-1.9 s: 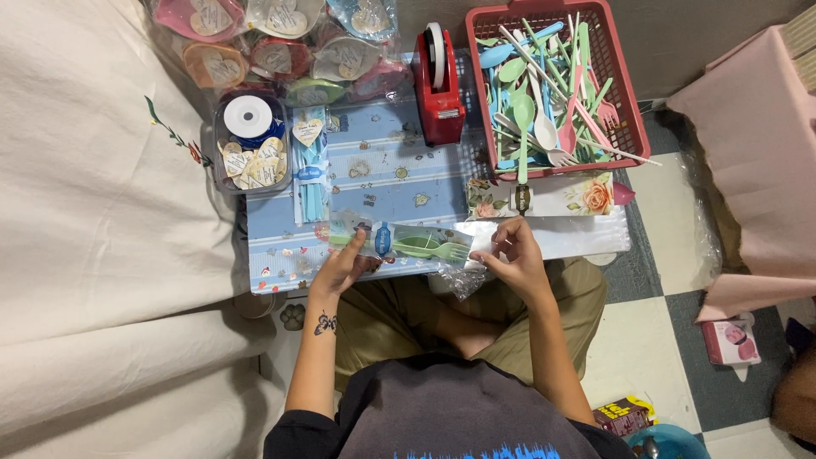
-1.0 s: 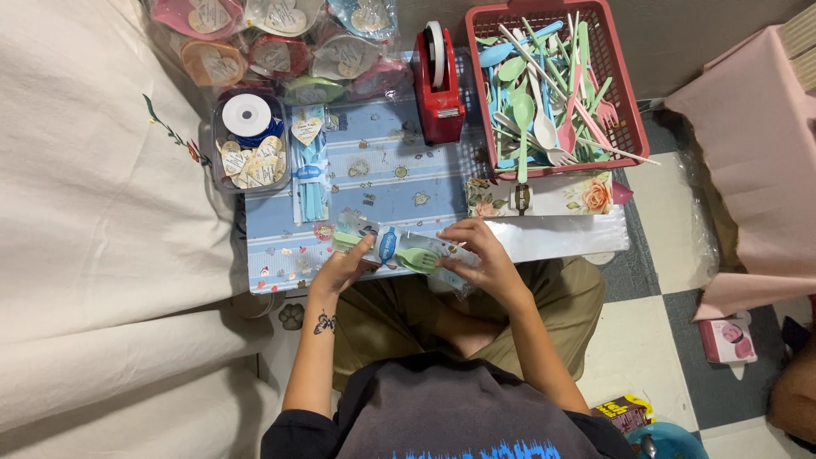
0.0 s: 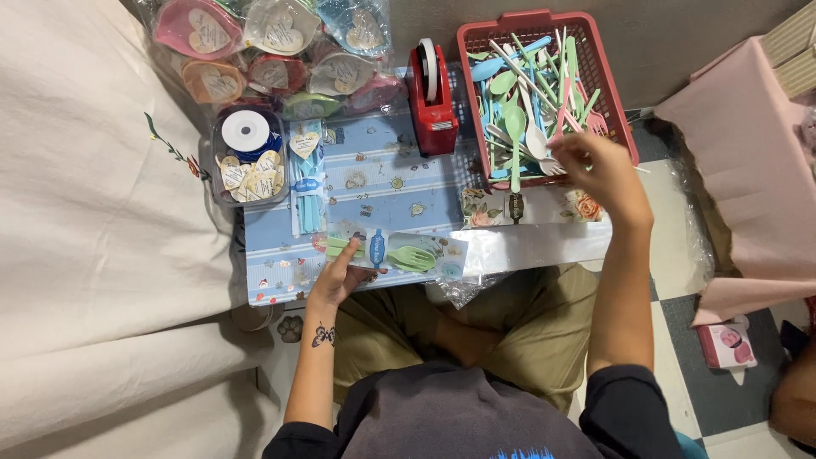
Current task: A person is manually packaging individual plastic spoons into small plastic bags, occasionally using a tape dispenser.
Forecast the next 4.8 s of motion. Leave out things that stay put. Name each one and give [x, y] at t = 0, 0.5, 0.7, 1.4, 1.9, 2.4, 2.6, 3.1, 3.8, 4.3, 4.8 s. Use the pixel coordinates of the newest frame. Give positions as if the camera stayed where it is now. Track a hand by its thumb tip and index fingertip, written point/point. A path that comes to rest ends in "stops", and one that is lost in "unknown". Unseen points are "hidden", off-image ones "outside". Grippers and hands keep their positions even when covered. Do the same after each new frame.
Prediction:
clear plastic bag with green spoon and fork: [390, 252] [389, 250] [389, 250] [391, 251] [392, 252] [381, 243] [375, 239] [374, 236] [392, 248] [399, 254] [399, 257]
pair of green chopsticks: hidden hidden hidden [554, 80] [586, 81] [568, 167] [554, 214] [533, 238] [455, 247] [438, 247] [423, 251]
left hand: [357, 245]/[373, 241] [359, 241]/[378, 244] [359, 242]/[378, 244] [358, 244]/[374, 242] [361, 244]/[370, 241] [348, 235]/[363, 235] [340, 233]/[359, 230] [334, 232]/[355, 235] [355, 244]/[375, 247] [365, 257]/[366, 255] [372, 257]/[377, 254]
right hand: [554, 160]/[552, 149] [551, 101]/[549, 79] [556, 103]/[551, 84] [547, 114]/[549, 96] [611, 105]/[606, 99] [636, 190]/[636, 170] [626, 239]/[620, 223] [596, 256]/[590, 245] [518, 253]/[506, 245] [508, 254]/[497, 244] [493, 263]/[492, 258]

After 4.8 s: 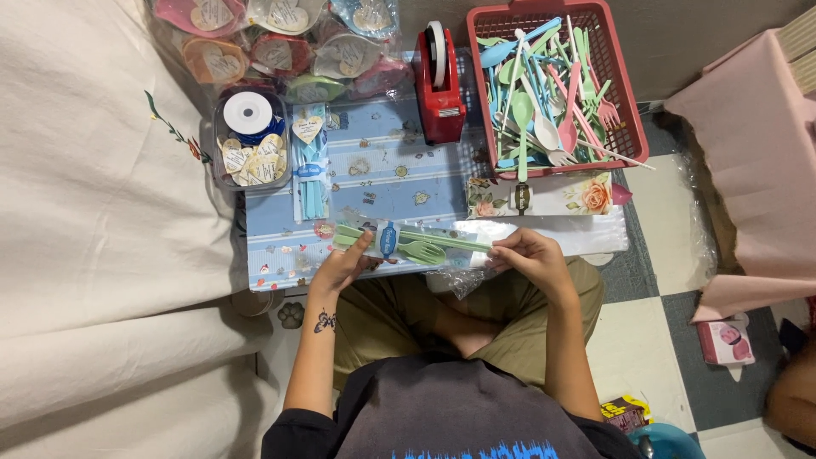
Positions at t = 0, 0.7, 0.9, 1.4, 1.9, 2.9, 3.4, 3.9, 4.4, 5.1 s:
clear plastic bag with green spoon and fork: [399, 244] [400, 243] [398, 243] [397, 244] [395, 240] [350, 225] [349, 235] [350, 235] [355, 214] [369, 215]
pair of green chopsticks: [423, 237] [419, 239] [413, 238] [398, 235] [396, 231] [353, 215] [352, 223] [354, 223] [355, 202] [365, 206]
wooden heart-shaped tag: hidden hidden hidden hidden hidden hidden hidden [257, 158] [403, 142] [479, 204]
left hand: [372, 243]/[376, 241] [374, 238]/[378, 232] [376, 235]/[380, 237] [386, 226]/[389, 249] [370, 225]/[381, 250] [309, 216]/[339, 213] [311, 221]/[340, 219] [311, 217]/[332, 219] [304, 213]/[338, 220] [351, 230]/[349, 246]
right hand: [493, 251]/[493, 246] [495, 258]/[482, 240] [489, 254]/[483, 236] [462, 253]/[464, 224] [457, 255]/[457, 229] [473, 178]/[469, 168] [270, 158]/[264, 150] [270, 169]/[260, 156] [409, 135]/[399, 115] [487, 214]/[492, 182]

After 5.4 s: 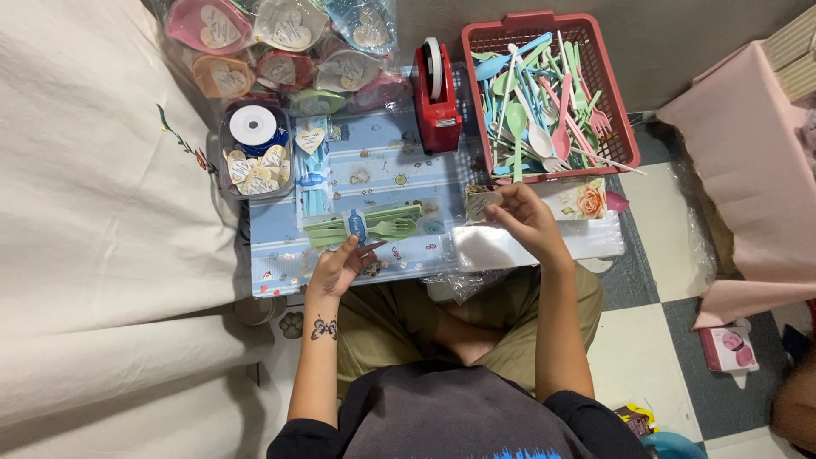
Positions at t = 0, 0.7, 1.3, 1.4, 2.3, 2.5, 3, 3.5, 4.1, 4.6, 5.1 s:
clear plastic bag with green spoon and fork: [372, 224] [379, 227] [383, 228] [383, 228] [382, 230] [380, 227] [379, 226] [380, 228] [381, 271] [391, 294] [403, 281]
wooden heart-shaped tag: [482, 205] [459, 217] [446, 225] [443, 225] [435, 226] [428, 223] [413, 227] [411, 231] [408, 261] [403, 277] [401, 271]
left hand: [356, 237]/[356, 250] [358, 241]/[363, 248] [363, 243]/[371, 241] [363, 244]/[371, 242] [368, 248]/[376, 252] [367, 241]/[376, 244] [365, 242]/[374, 244] [367, 244]/[374, 249] [341, 270]/[335, 238] [416, 286]/[422, 244] [418, 281]/[418, 248]
right hand: [491, 211]/[491, 194] [476, 218]/[474, 193] [464, 224]/[474, 212] [464, 223]/[475, 210] [451, 222]/[461, 206] [468, 212]/[459, 202] [461, 227]/[443, 194] [451, 230]/[431, 206] [450, 245]/[423, 228] [452, 243]/[431, 210] [435, 253]/[437, 243]

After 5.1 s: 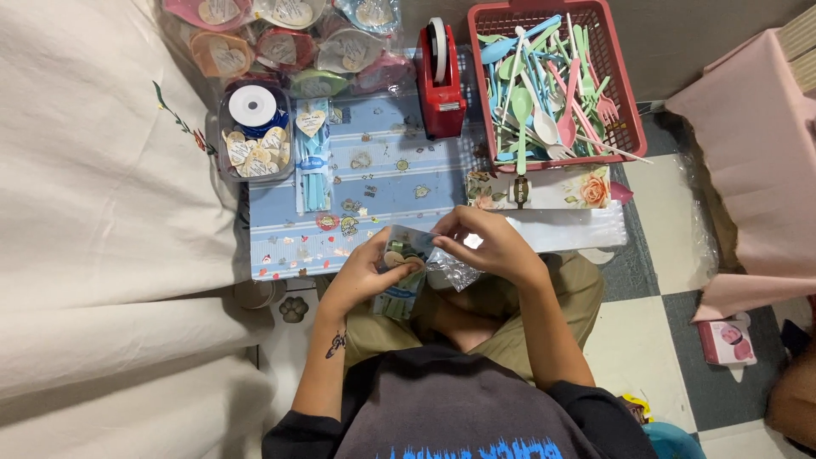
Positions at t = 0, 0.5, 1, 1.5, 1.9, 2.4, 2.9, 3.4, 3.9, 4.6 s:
clear plastic bag with green spoon and fork: [402, 270] [406, 251] [387, 161] [384, 177] [381, 174] [380, 178] stops
left hand: [418, 271]/[418, 237] [389, 239]/[397, 235] [378, 185]/[382, 182] [372, 232]/[376, 231] [370, 227]/[368, 228] [374, 231]/[370, 233] [370, 229]/[379, 227] stops
right hand: [435, 243]/[437, 233] [436, 240]/[434, 234] [416, 182]/[418, 178] [405, 226]/[411, 223] [397, 228]/[404, 225] [400, 234]/[405, 230] [406, 234]/[402, 228] [462, 139]/[458, 118] [448, 125]/[444, 89] [448, 96]/[448, 84]

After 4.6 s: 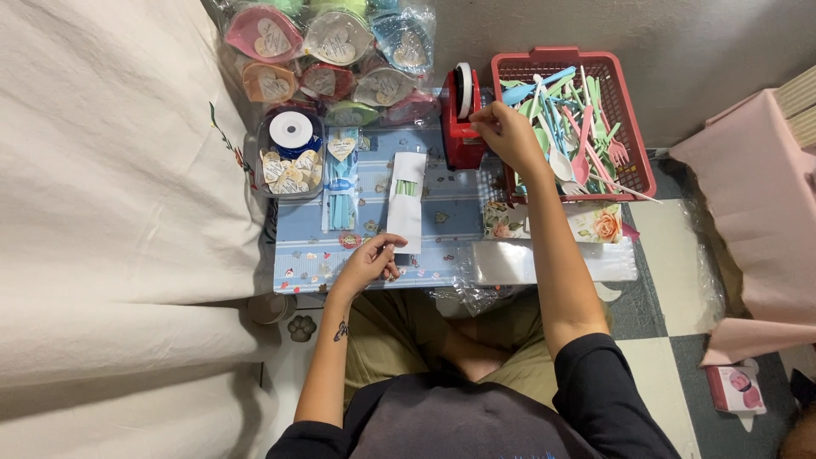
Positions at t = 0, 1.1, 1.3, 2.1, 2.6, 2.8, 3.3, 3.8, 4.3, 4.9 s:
piece of clear tape: hidden [471, 141] [470, 141] [469, 142] [469, 141] [470, 141] [481, 188] [481, 192] [475, 188] [406, 225]
left hand: [390, 247]/[404, 241] [391, 245]/[405, 238] [391, 246]/[404, 241] [391, 246]/[404, 241] [391, 245]/[404, 239] [392, 245]/[406, 239] [389, 247]/[403, 242] [390, 246]/[404, 243] [390, 246]/[404, 242] [389, 245]/[397, 223]
right hand: [473, 127]/[474, 117] [472, 148]/[477, 146] [474, 156]/[480, 154] [474, 161]/[477, 161] [473, 167]/[477, 164] [471, 166]/[475, 160] [495, 194]/[488, 181] [492, 201]/[487, 185] [480, 211]/[477, 182] [439, 238]/[405, 218]

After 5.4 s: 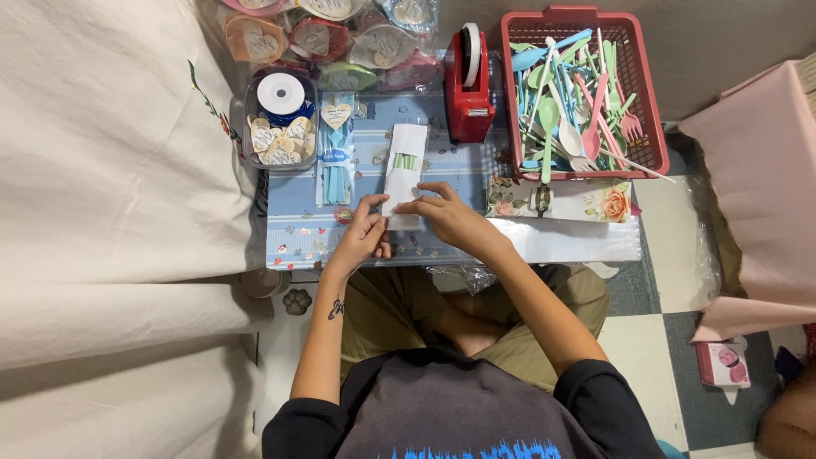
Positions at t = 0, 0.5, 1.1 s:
clear plastic bag with green spoon and fork: [405, 175] [405, 176] [408, 192]
right hand: [432, 211]/[402, 211] [433, 207]/[405, 217] [437, 201]/[397, 188]

